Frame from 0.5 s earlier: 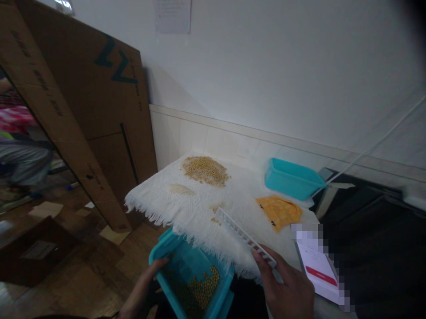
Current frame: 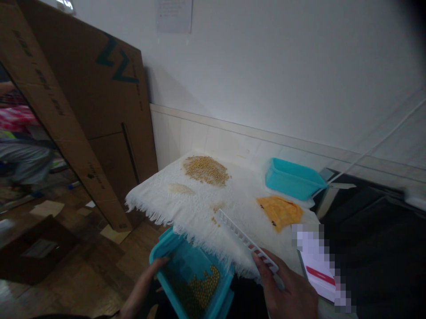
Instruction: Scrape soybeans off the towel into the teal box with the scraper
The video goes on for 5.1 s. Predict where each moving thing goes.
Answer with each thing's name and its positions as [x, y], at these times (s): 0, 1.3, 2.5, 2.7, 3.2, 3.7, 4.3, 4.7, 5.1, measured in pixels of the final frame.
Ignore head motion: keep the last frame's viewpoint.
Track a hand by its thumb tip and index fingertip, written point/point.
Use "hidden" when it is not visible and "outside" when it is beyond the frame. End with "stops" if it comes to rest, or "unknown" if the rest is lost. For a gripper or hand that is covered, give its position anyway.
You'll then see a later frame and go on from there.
white slotted plastic scraper: [244, 242] [244, 223] [240, 223] [240, 225] [240, 232] [237, 232] [236, 231] [235, 233] [236, 236]
small batch of soybeans: [216, 215] [214, 212] [214, 212] [214, 212] [211, 216] [209, 217] [205, 220] stops
right hand: [259, 260]/[251, 253] [257, 233]/[253, 229] [251, 235]/[248, 231] [251, 237]/[247, 232] [252, 246]/[247, 241] [251, 246]/[246, 240] [249, 245]/[244, 239] [247, 247]/[243, 241] [246, 250]/[242, 244]

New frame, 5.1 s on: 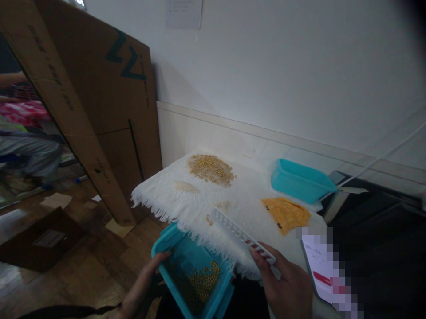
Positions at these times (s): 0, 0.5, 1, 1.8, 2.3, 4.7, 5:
white slotted plastic scraper: [242, 237] [239, 239] [237, 232] [229, 224] [226, 239] [207, 204] [197, 184]
small batch of soybeans: [209, 220] [208, 221] [207, 217] [206, 215] [200, 224] hidden hidden
left hand: [168, 248]/[175, 252] [167, 248]/[172, 250] [167, 247]/[173, 250] [166, 247]/[173, 250] [165, 247]/[171, 251] [169, 251]/[175, 241] [169, 250]/[174, 240]
right hand: [253, 252]/[248, 245] [253, 254]/[246, 248] [253, 246]/[247, 240] [242, 233]/[235, 230] [240, 250]/[229, 244] [216, 200]/[219, 196] [204, 183]/[206, 177]

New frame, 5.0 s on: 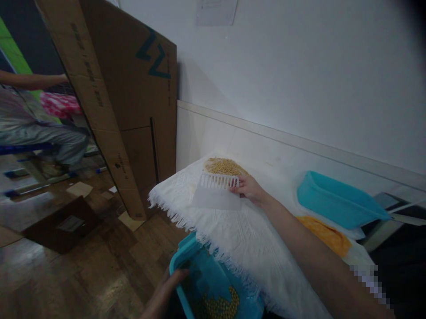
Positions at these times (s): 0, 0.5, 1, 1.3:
white slotted plastic scraper: [218, 191] [224, 175] [221, 189] [220, 189]
left hand: [187, 263]/[189, 248] [187, 265]/[185, 257] [190, 260]/[194, 251] [191, 256]/[195, 247]
right hand: [227, 191]/[227, 184] [230, 177]/[235, 174] [231, 202]/[227, 199] [229, 201]/[223, 198]

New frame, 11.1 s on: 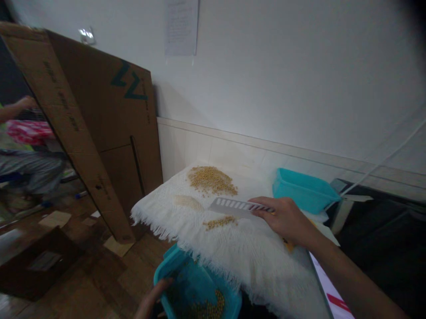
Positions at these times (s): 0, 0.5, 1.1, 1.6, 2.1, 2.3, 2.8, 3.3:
white slotted plastic scraper: [238, 208] [231, 228] [230, 230] [225, 231] [222, 231] [227, 238] [227, 244] [216, 258]
batch of soybeans: [220, 222] [209, 226] [209, 226] [207, 227] [205, 227] [205, 228] [201, 229] [194, 244]
right hand: [254, 209]/[243, 206] [243, 235]/[239, 224] [243, 238]/[241, 230] [237, 237]/[234, 230] [233, 237]/[230, 229] [236, 244]/[234, 236] [239, 259]/[236, 248] [237, 273]/[225, 266]

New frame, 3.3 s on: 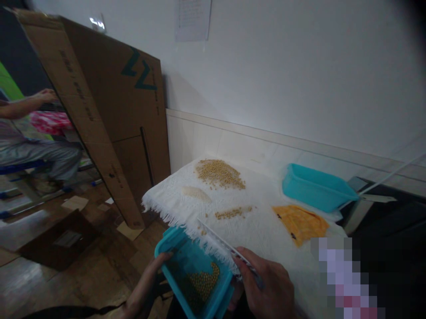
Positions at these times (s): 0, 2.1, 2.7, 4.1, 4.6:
white slotted plastic scraper: [225, 246] [223, 227] [228, 225] [232, 212] [229, 212]
batch of soybeans: [202, 232] [206, 221] hidden [220, 217] [218, 217]
right hand: [245, 262]/[234, 254] [238, 235]/[233, 231] [238, 232]/[236, 229] [244, 218]/[241, 216] [241, 217]/[238, 216]

